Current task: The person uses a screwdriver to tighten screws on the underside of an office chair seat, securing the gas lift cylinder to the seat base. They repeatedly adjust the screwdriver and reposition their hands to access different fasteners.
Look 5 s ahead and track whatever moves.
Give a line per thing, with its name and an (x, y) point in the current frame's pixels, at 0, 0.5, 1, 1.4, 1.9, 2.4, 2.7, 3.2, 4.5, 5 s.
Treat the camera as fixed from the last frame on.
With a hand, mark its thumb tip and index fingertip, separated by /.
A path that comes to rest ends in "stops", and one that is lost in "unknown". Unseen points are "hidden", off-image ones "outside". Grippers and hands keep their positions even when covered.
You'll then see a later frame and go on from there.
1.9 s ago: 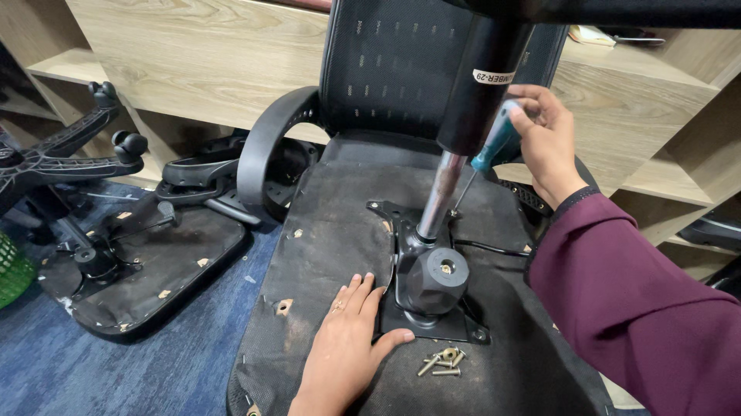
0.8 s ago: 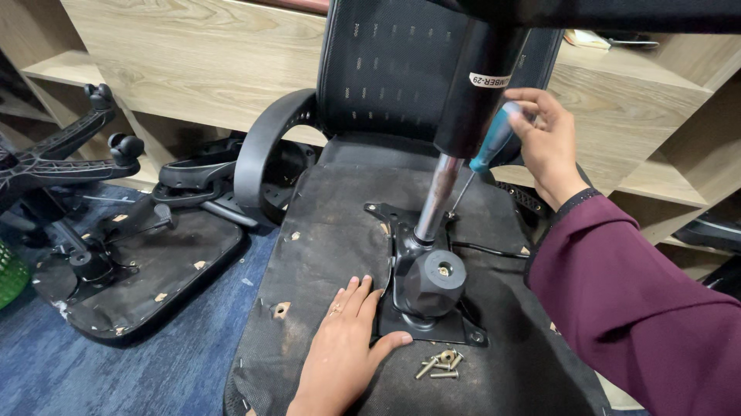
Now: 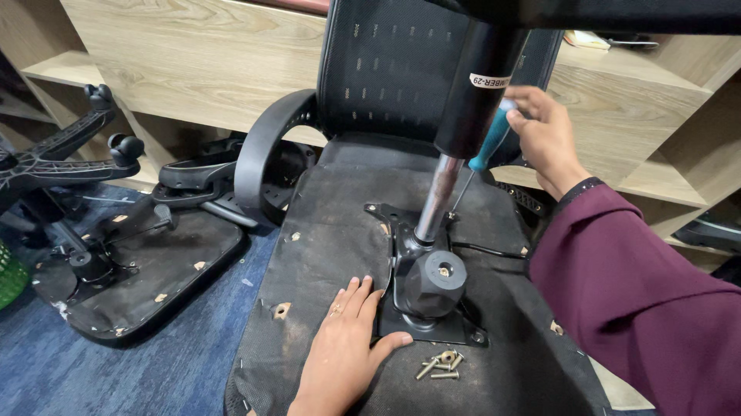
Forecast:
teal-handled screwdriver: (482, 156) (485, 157) (483, 160) (484, 158) (487, 157) (487, 152) (488, 155) (485, 152) (508, 134) (492, 125)
left hand: (410, 336)/(374, 289) (410, 335)/(374, 288) (410, 336)/(375, 286) (410, 337)/(375, 288) (410, 337)/(374, 287) (411, 335)/(374, 288) (409, 336)/(373, 288) (409, 335)/(376, 283) (519, 149)/(500, 122) (516, 127)/(486, 101)
right hand: (505, 111)/(501, 94) (505, 117)/(506, 102) (500, 115)/(500, 102) (504, 114)/(506, 103) (510, 112)/(509, 95) (518, 107)/(515, 93) (519, 110)/(516, 96) (515, 113)/(514, 100) (535, 136)/(533, 112) (488, 262)/(494, 264)

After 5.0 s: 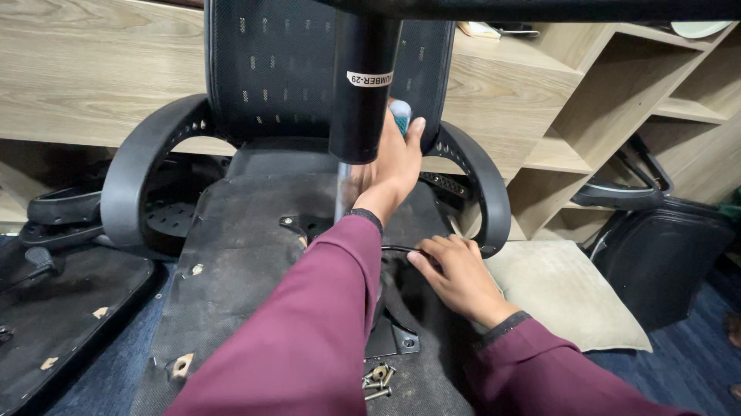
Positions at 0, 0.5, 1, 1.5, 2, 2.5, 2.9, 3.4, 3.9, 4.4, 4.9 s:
teal-handled screwdriver: (398, 122) (419, 125) (423, 126) (425, 123) (429, 126) (412, 126) (406, 114) (409, 118) (403, 145) stops
left hand: (420, 123)/(390, 99) (434, 135)/(407, 114) (433, 132)/(412, 117) (433, 135)/(413, 107) (438, 139)/(419, 114) (436, 121)/(409, 98) (420, 121)/(388, 102) (431, 127)/(387, 105) (403, 182)/(378, 148) (395, 241)/(390, 234) (389, 242)/(387, 241)
right hand: (411, 259)/(418, 258) (430, 250)/(455, 259) (429, 253)/(461, 262) (430, 252)/(458, 262) (429, 252)/(460, 265) (429, 253)/(458, 265) (428, 253)/(460, 268) (446, 129)/(451, 106) (419, 104)/(419, 79) (425, 105)/(417, 82) (425, 105)/(418, 89)

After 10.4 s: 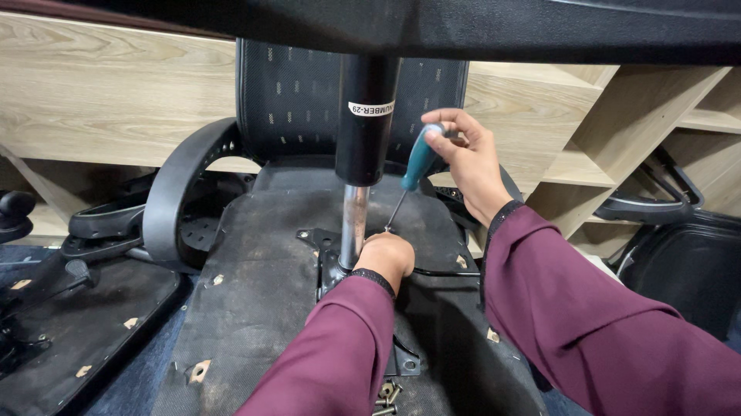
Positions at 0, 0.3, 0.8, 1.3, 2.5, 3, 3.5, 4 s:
left hand: (393, 267)/(391, 263) (395, 269)/(393, 265) (420, 264)/(413, 263) (402, 277)/(392, 294) (399, 273)/(393, 287) stops
right hand: (424, 134)/(421, 118) (419, 135)/(421, 120) (440, 133)/(440, 112) (429, 134)/(428, 108) (433, 129)/(422, 111) (423, 133)/(422, 118) (419, 130)/(418, 118) (414, 147)/(415, 120)

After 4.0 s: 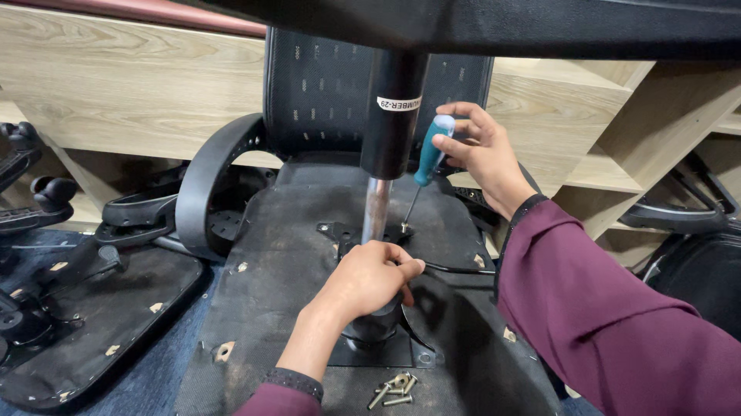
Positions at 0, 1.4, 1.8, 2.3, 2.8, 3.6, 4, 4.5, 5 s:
teal-handled screwdriver: (426, 169) (460, 236) (468, 237) (452, 237) (485, 262) (499, 281) (491, 286) (485, 295) (487, 294)
left hand: (421, 265)/(414, 276) (423, 224)/(425, 225) (444, 222)/(447, 222) (450, 324)/(467, 303) (397, 373)/(400, 343) (426, 396)/(426, 381) (419, 396)/(422, 383) (416, 397)/(421, 381) (411, 390)/(412, 379)
right hand: (438, 142)/(441, 116) (476, 252)/(490, 237) (479, 247)/(491, 235) (488, 242)/(489, 232) (539, 293)/(538, 287) (549, 316)/(521, 306) (550, 318)/(531, 309) (551, 311)/(522, 303) (558, 307)/(520, 302)

